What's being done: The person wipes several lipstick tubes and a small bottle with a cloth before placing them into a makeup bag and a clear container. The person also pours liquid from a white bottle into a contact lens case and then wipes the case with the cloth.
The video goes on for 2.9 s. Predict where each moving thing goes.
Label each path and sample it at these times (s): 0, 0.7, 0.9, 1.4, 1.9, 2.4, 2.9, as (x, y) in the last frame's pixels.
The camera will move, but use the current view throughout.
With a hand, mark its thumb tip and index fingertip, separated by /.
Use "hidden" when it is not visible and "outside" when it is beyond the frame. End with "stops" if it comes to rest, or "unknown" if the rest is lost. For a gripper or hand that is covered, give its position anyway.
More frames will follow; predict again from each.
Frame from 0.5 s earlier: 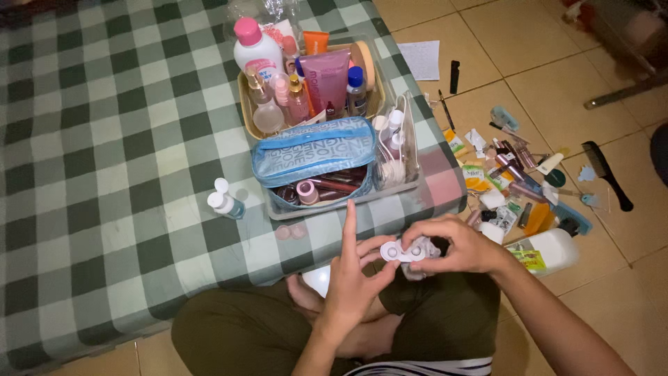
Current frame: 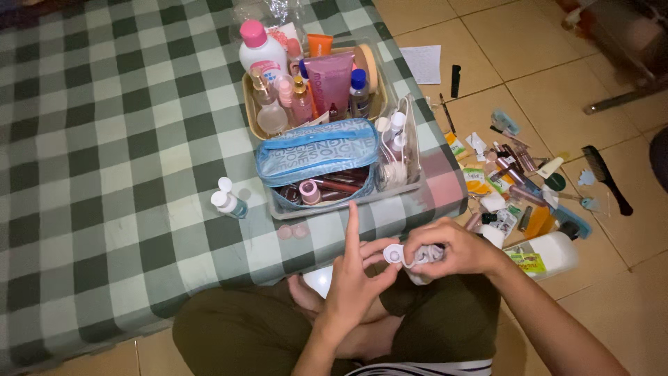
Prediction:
white contact lens case: (406, 254) (404, 251) (404, 251) (403, 249) (398, 246) (387, 235) (380, 231)
crumpled white cloth: (425, 262) (418, 269) (420, 268) (418, 264) (410, 265) (404, 250) (394, 260)
left hand: (396, 264)/(347, 204) (394, 258)/(346, 199) (395, 260)/(345, 200) (394, 258)/(345, 198) (389, 255)/(342, 197) (387, 250)/(337, 200) (381, 248)/(331, 210)
right hand: (418, 270)/(412, 260) (414, 268)/(409, 246) (415, 267)/(408, 251) (412, 265)/(409, 247) (412, 267)/(402, 247) (401, 242)/(399, 223) (395, 252)/(397, 237)

